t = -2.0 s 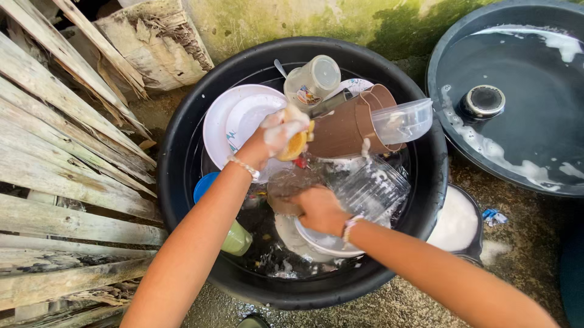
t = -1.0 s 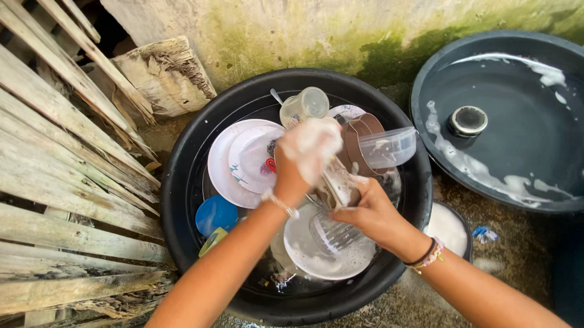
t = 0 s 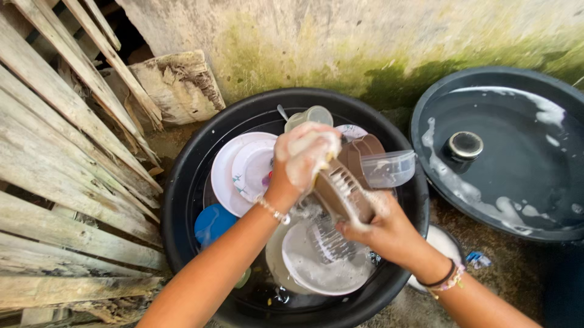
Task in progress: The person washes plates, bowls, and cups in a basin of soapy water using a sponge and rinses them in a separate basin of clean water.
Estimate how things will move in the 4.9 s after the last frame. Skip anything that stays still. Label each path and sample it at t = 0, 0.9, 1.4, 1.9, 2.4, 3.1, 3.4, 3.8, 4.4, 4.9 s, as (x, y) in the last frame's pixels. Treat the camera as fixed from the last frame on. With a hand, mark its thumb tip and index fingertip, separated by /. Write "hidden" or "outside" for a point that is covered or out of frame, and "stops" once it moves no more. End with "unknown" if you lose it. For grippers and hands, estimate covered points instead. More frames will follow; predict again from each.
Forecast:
yellow sponge: (325, 162) (305, 166) (375, 167) (385, 187) (344, 185) (338, 187) (366, 196) (351, 203) (373, 172) (344, 144)
round brown lid: (344, 191) (371, 170) (368, 180) (370, 188) (370, 171) (386, 159) (386, 153) (388, 155) (371, 167) (383, 155)
left hand: (350, 153)/(348, 145) (294, 129)/(304, 135) (366, 167)/(383, 142) (369, 181)/(383, 170) (349, 172)/(349, 138) (334, 158)/(336, 154) (365, 181)/(372, 174) (351, 187)/(361, 180) (375, 181)/(365, 153) (337, 149)/(338, 135)
right hand: (341, 231)/(338, 214) (391, 177)/(380, 149) (388, 198)/(378, 183) (389, 198)/(380, 174) (408, 193)/(386, 170) (416, 146)/(391, 138) (419, 138)/(384, 134) (422, 149)/(389, 138) (392, 181)/(370, 154) (406, 176)/(382, 143)

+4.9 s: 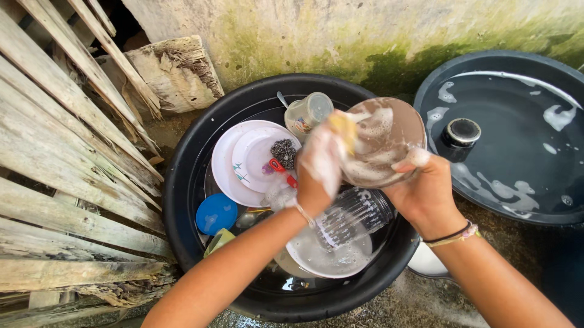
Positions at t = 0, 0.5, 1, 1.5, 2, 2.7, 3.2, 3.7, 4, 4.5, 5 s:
yellow sponge: (342, 133) (383, 162) (365, 160) (370, 163) (374, 161) (391, 175) (386, 186) (393, 191) (383, 202) (396, 195) (392, 199)
round brown lid: (381, 143) (349, 152) (366, 174) (375, 178) (371, 181) (381, 172) (388, 165) (376, 167) (379, 180) (373, 167) (383, 173)
left hand: (335, 138)/(336, 124) (388, 179)/(377, 155) (363, 170)/(360, 149) (371, 180)/(378, 167) (369, 170)/(374, 163) (385, 187)/(391, 179) (376, 188)/(383, 181) (407, 204)/(396, 197) (392, 185)/(391, 168) (396, 210)/(386, 211) (375, 231)/(374, 208)
right hand: (404, 164)/(380, 131) (410, 137)/(368, 142) (397, 146)/(381, 135) (406, 145)/(388, 137) (400, 151)/(383, 144) (418, 142)/(406, 132) (423, 138)/(415, 127) (410, 137)/(397, 131) (406, 146)/(388, 142) (407, 142)/(397, 135) (409, 140)/(400, 133)

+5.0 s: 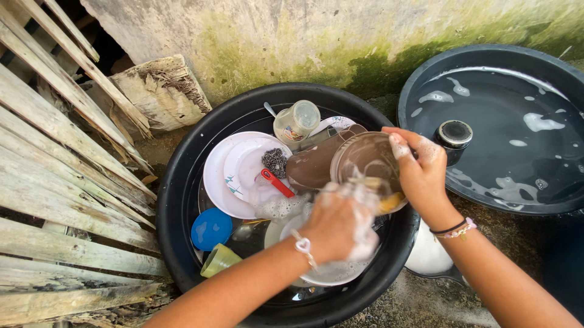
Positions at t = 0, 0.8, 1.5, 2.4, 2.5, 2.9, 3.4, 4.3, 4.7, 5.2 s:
yellow sponge: (381, 197) (351, 120) (373, 134) (387, 111) (365, 111) (353, 118) (348, 160) (370, 140) (379, 172) (364, 170)
round brown lid: (370, 172) (368, 168) (390, 167) (382, 158) (382, 156) (387, 151) (393, 140) (369, 173) (376, 168) (378, 173)
left hand: (368, 230)/(365, 208) (361, 137)/(353, 136) (384, 122)/(365, 135) (392, 143)/(396, 127) (375, 123)/(370, 115) (368, 134)/(363, 125) (365, 171)/(358, 166) (373, 159)/(364, 149) (377, 206)/(385, 155) (355, 212)/(371, 157)
right hand: (393, 137)/(384, 131) (384, 146)/(383, 169) (409, 125)/(404, 164) (423, 137)/(403, 131) (426, 137)/(405, 131) (439, 130)/(421, 138) (446, 128)/(431, 121) (412, 149)/(395, 145) (412, 146)/(394, 143) (420, 148)/(402, 145)

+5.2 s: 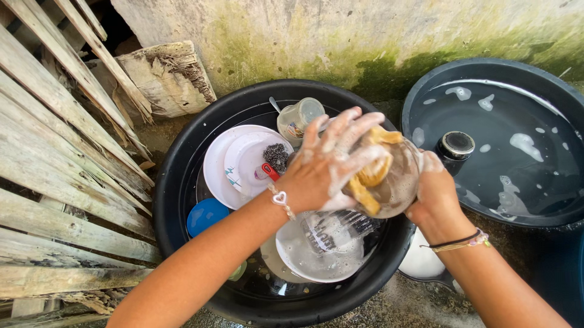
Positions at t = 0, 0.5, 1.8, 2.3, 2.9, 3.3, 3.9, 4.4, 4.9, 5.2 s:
yellow sponge: (370, 169) (362, 171) (383, 165) (387, 154) (410, 172) (397, 180) (383, 192) (450, 232) (429, 252) (421, 254)
round brown lid: (381, 175) (380, 176) (384, 156) (384, 164) (409, 161) (460, 164) (454, 158) (474, 161) (505, 151) (465, 159)
left hand: (358, 211)/(380, 157) (352, 206)/(371, 156) (377, 182)/(372, 144) (369, 163)/(382, 150) (405, 167)/(411, 166) (391, 178)/(396, 178) (375, 190)/(379, 190) (457, 244)/(453, 217) (437, 258)/(422, 251) (421, 248)/(411, 244)
right hand: (426, 153)/(408, 149) (422, 157)/(408, 155) (419, 138)/(399, 133) (421, 136)/(399, 134) (450, 137)/(442, 142) (488, 159)/(498, 152) (460, 163)/(474, 165) (481, 164)/(489, 154) (537, 150)/(536, 156) (510, 164)/(509, 174)

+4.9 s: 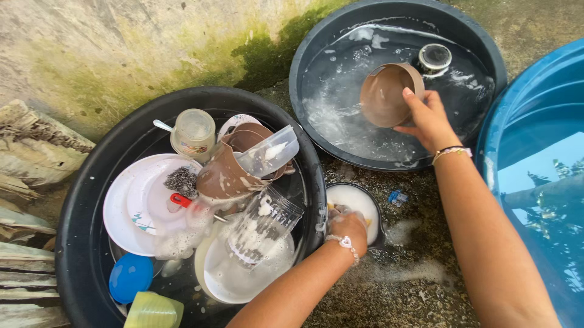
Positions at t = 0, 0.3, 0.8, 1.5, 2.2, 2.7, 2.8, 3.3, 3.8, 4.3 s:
yellow sponge: (360, 220) (358, 220) (356, 213) (282, 212) (151, 212) (105, 223) (98, 229) (89, 214) (93, 214) (112, 235)
round brown lid: (391, 95) (367, 112) stops
small white floral plate: (163, 200) (163, 200) (163, 200) (163, 200) (163, 200) (163, 200) (163, 200) (138, 245) (164, 220) (169, 232)
red-handled utensil: (182, 200) (182, 200) (182, 200) (182, 200) (182, 200) (182, 200) (182, 200) (182, 200) (173, 218) (171, 220)
left hand: (367, 223)/(355, 220) (356, 216)/(348, 214) (354, 221)/(348, 220) (349, 217)/(349, 214) (109, 181)/(168, 190) (84, 219)/(85, 195) (85, 216)/(96, 201) (68, 196)/(81, 194) (69, 204)/(78, 197) (113, 210)/(110, 211)
right hand: (407, 91)/(411, 94) (396, 109)/(403, 115) (390, 117)/(402, 122) (385, 128)/(395, 127) (252, 197)/(257, 194) (166, 289)/(153, 248) (172, 271)/(163, 238) (116, 301)/(118, 270) (160, 243)/(145, 220) (171, 249)/(160, 233)

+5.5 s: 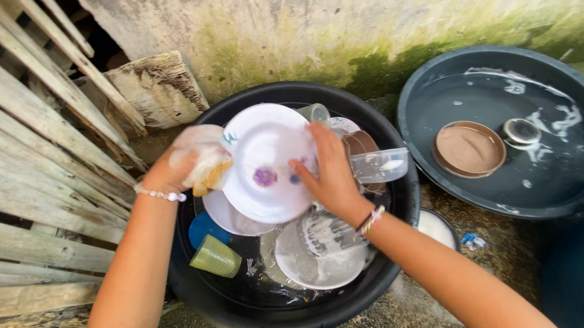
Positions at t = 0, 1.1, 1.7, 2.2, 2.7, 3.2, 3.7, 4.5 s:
yellow sponge: (212, 175) (269, 186) (273, 183) (258, 179) (245, 176) (223, 177) (215, 216) (239, 201)
small white floral plate: (269, 164) (318, 196) (319, 200) (311, 191) (300, 157) (262, 173) (260, 210) (285, 182)
left hand: (217, 154)/(223, 152) (280, 164)/(288, 157) (289, 162)/(295, 156) (278, 156)/(276, 159) (254, 151)/(266, 130) (228, 150)/(235, 144) (237, 194)/(237, 197) (245, 170)/(251, 172)
right hand: (295, 163)/(306, 134) (307, 175)/(332, 141) (307, 179)/(335, 145) (323, 173)/(335, 137) (310, 208)/(313, 162) (291, 240)/(284, 210) (288, 235)/(285, 204) (256, 196)/(261, 165)

